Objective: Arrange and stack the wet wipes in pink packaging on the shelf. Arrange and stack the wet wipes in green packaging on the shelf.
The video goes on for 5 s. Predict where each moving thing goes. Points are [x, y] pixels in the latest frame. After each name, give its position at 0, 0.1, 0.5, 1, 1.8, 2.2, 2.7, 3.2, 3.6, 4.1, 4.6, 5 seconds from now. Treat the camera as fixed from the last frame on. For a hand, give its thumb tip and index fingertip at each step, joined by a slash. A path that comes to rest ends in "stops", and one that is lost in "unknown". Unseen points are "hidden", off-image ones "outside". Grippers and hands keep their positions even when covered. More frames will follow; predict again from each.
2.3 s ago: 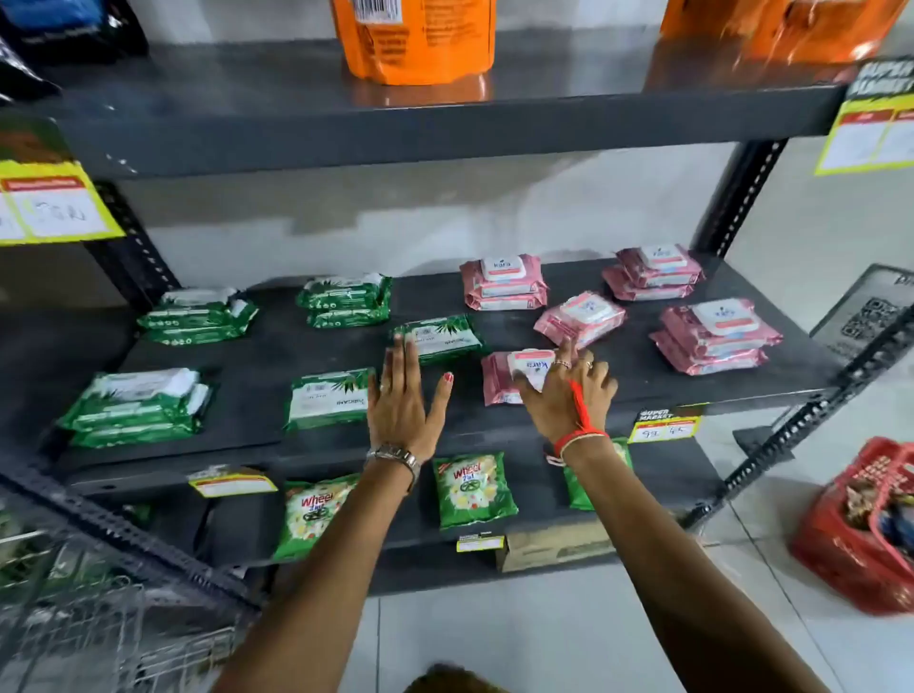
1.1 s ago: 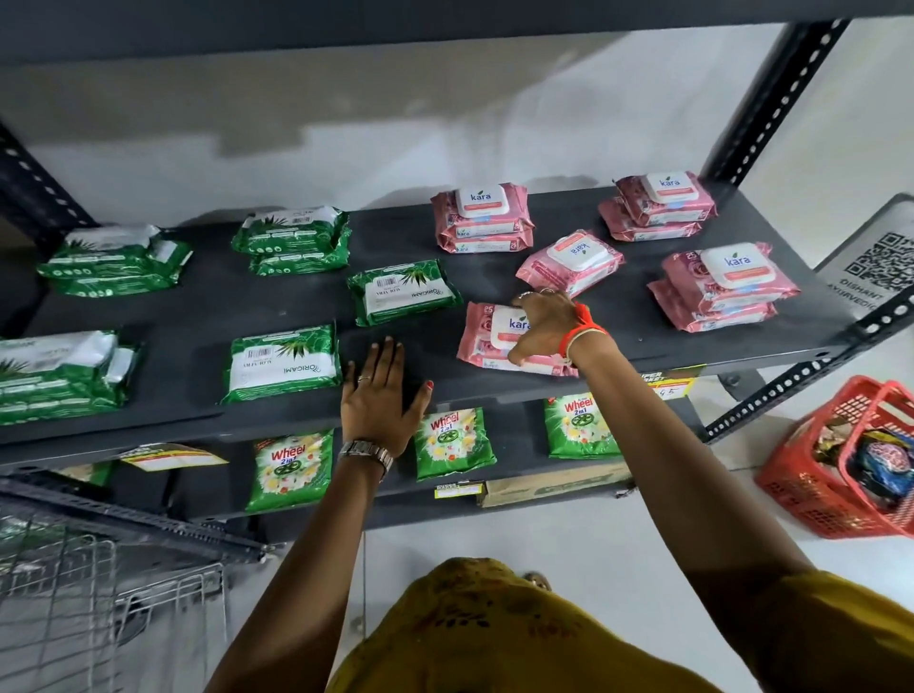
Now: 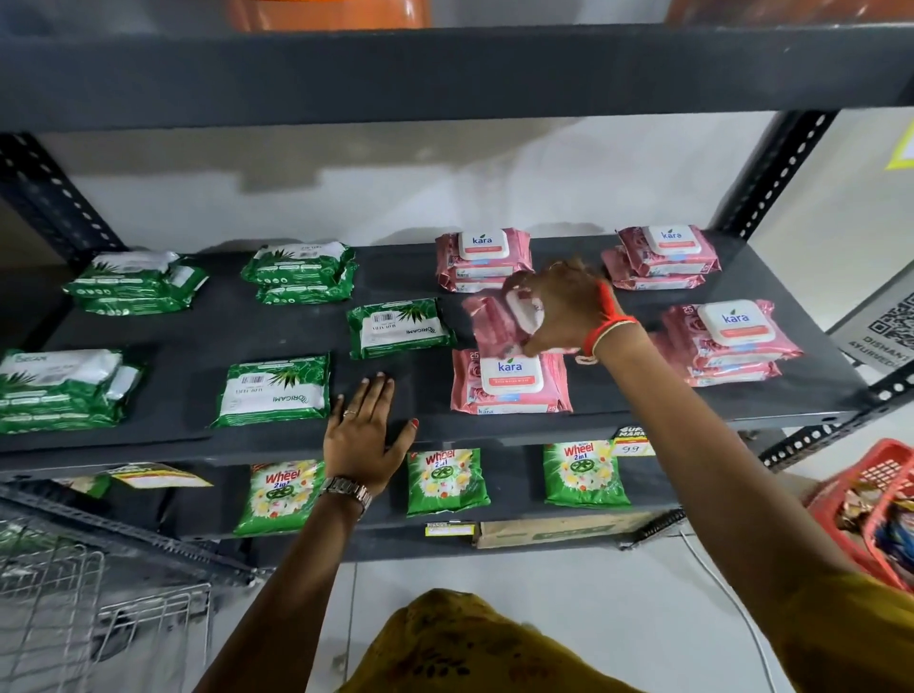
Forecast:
pink Kara wet wipes pack: [507, 320] [498, 348] [512, 364] [516, 368] [519, 356] [523, 357] [539, 355] stops
left hand: [410, 419]/[387, 379] [411, 419]/[388, 379] [411, 421]/[387, 384] [410, 422]/[387, 384] [411, 424]/[387, 385] [415, 419]/[392, 376] [220, 421]/[191, 389] [197, 436]/[176, 405] stops
right hand: [524, 377]/[529, 317] [512, 372]/[510, 323] [539, 368]/[501, 315] [471, 351]/[531, 336] [526, 379]/[524, 345] [503, 382]/[499, 301] [330, 395]/[329, 331] [255, 410]/[285, 355] [322, 381]/[308, 371] [254, 425]/[285, 361] [306, 359]/[339, 307] [382, 362]/[379, 314]

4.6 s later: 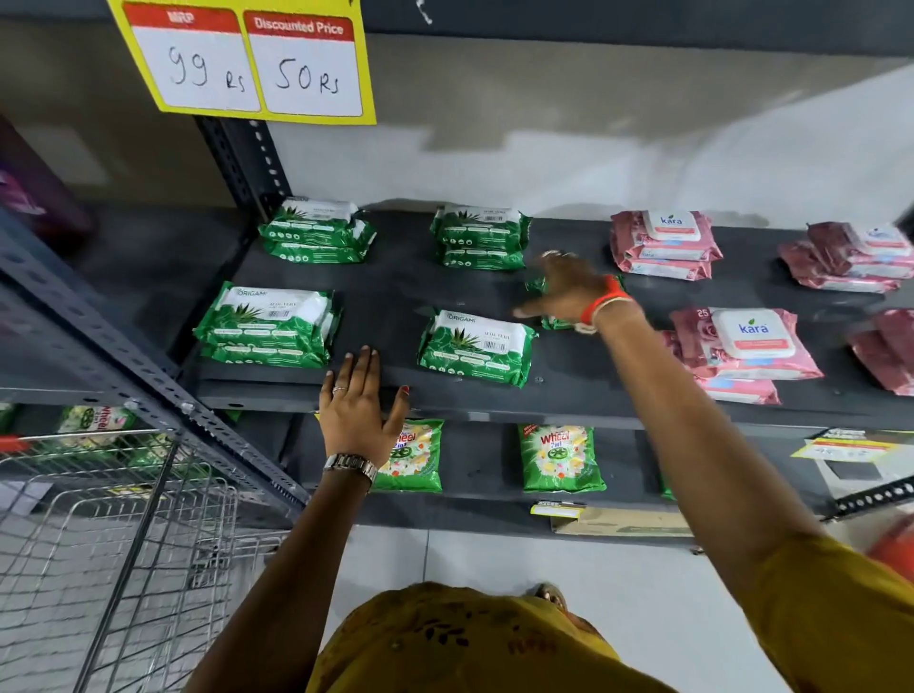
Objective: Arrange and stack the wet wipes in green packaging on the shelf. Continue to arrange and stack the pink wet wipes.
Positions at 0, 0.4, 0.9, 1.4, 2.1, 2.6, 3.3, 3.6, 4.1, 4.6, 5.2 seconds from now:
pink Kara wet wipes pack: [745, 342] [745, 342] [745, 342] [745, 342] [745, 342] [745, 342] [724, 336] [711, 338] [710, 328] [694, 322] [695, 324]
pink Kara wet wipes pack: [723, 383] [723, 383] [723, 383] [723, 383] [723, 383] [723, 383] [723, 383] [723, 383] [711, 371] [695, 365] [687, 367]
green aloe wet wipes pack: [574, 303] [570, 300] [472, 331] stops
left hand: [402, 388]/[371, 355] [400, 387]/[370, 355] [402, 385]/[372, 353] [401, 386]/[371, 356] [399, 386]/[373, 359] [397, 370]/[369, 334] [694, 329]/[670, 330] [681, 336]/[662, 336] [693, 335]/[683, 352] [674, 314]/[619, 321] [695, 303]/[682, 267]
right hand: [516, 320]/[538, 272] [584, 331]/[571, 283] [499, 357]/[478, 301] [466, 287]/[511, 299] [460, 356]/[497, 312] [517, 286]/[543, 255] [799, 340]/[786, 356] [786, 334]/[774, 342] [773, 323]/[773, 346] [773, 309]/[769, 324] [734, 292]/[729, 278]

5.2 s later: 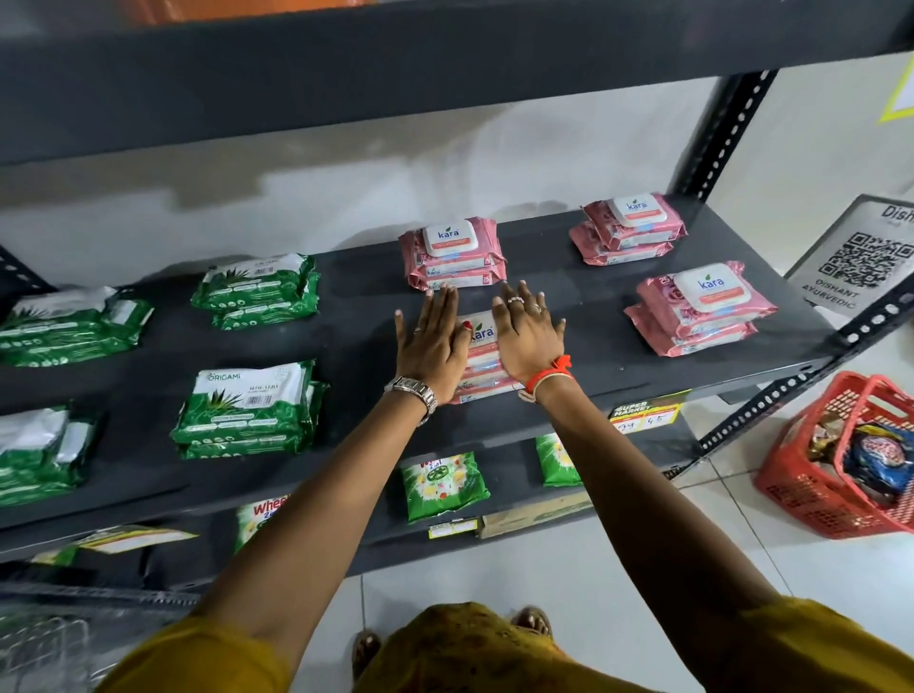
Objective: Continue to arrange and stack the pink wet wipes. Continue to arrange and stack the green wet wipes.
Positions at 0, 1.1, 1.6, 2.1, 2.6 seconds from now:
pink Kara wet wipes pack: [481, 337] [454, 346] stops
pink Kara wet wipes pack: [484, 381] [461, 386] stops
green aloe wet wipes pack: [246, 437] [249, 442] [249, 441] [246, 434] [231, 420]
green aloe wet wipes pack: [249, 399] [252, 401] [253, 402] [247, 395] [230, 380]
left hand: [464, 321]/[452, 285] [199, 393]/[195, 409] [207, 391]/[194, 402] [201, 392]/[188, 410] [169, 339]/[139, 312]
right hand: [499, 301]/[504, 283] [311, 407]/[313, 401] [285, 395]/[304, 412] [280, 382]/[299, 394] [259, 327]/[263, 310]

